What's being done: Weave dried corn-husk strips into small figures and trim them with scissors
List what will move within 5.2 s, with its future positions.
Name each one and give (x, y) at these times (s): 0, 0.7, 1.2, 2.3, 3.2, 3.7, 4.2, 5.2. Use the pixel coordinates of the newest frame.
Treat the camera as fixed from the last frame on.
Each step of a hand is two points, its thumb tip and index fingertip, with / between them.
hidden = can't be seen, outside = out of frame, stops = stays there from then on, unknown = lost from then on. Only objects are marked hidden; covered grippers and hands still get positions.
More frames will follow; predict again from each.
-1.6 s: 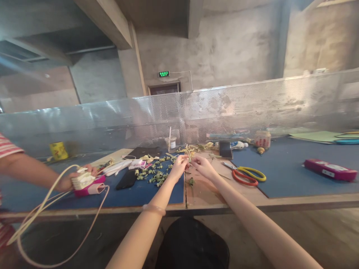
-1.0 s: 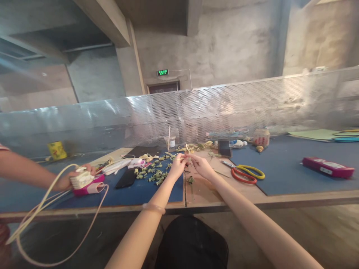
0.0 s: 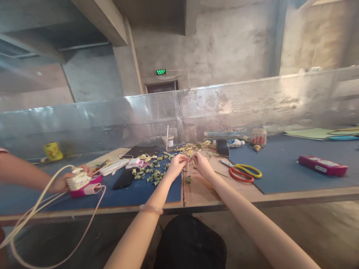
right hand: (193, 158)/(192, 161) (193, 158)/(192, 160) (192, 159)/(192, 160) (191, 158)/(191, 160) (189, 164)/(188, 158) (190, 163)/(189, 158) (187, 168)/(188, 156) (191, 155)/(191, 158)

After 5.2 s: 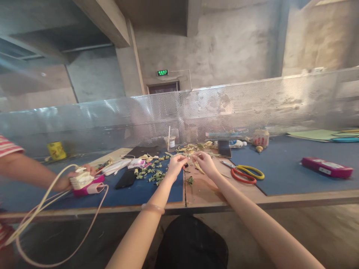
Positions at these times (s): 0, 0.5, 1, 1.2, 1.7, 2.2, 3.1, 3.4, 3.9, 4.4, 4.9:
right hand: (193, 156)/(193, 158) (192, 156)/(195, 164) (191, 156)/(195, 163) (191, 157)/(195, 163) (192, 156)/(195, 163) (192, 156)/(195, 162) (193, 157)/(192, 159) (192, 162)/(191, 162) (190, 164)/(187, 164) (190, 163)/(188, 163) (193, 159)/(192, 160)

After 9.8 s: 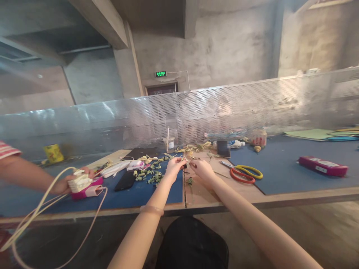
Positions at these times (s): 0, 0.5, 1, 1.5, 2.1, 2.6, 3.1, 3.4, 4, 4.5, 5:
left hand: (187, 161)/(185, 161) (189, 164)/(186, 163) (191, 165)/(189, 164) (193, 167)/(190, 165) (190, 164)/(188, 162) (190, 165)/(188, 161) (192, 167)/(190, 162) stops
right hand: (191, 164)/(190, 166) (193, 160)/(191, 161) (194, 158)/(193, 150) (192, 157)/(189, 156) (192, 159)/(191, 162) (195, 160)/(193, 163) (197, 160)/(195, 164) (196, 160)/(195, 165) (193, 161)/(193, 163) stops

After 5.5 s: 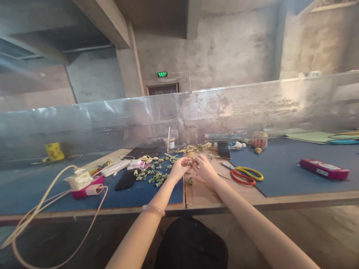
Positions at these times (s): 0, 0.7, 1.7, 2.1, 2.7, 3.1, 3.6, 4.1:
right hand: (192, 164)/(192, 164) (195, 163)/(194, 163) (194, 163)/(190, 160) (196, 158)/(192, 160) (199, 161)/(197, 160) (196, 161)/(195, 162) (199, 156)/(199, 158) (200, 160)/(199, 159)

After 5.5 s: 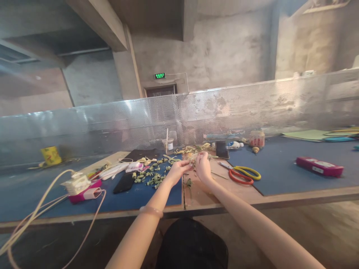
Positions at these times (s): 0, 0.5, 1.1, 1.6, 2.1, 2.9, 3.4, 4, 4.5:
left hand: (193, 166)/(195, 161) (190, 165)/(192, 161) (182, 160)/(184, 156) (185, 164)/(188, 166) (190, 168)/(194, 165) (192, 166)/(192, 165) (194, 165)/(196, 170) (188, 159)/(190, 162) (188, 159)/(190, 160)
right hand: (199, 156)/(199, 155) (205, 155)/(204, 155) (208, 155)/(208, 156) (201, 158)/(202, 157) (199, 158)/(198, 157) (194, 156)/(194, 153) (195, 158)/(195, 155) (190, 165)/(194, 164) (192, 164)/(194, 167)

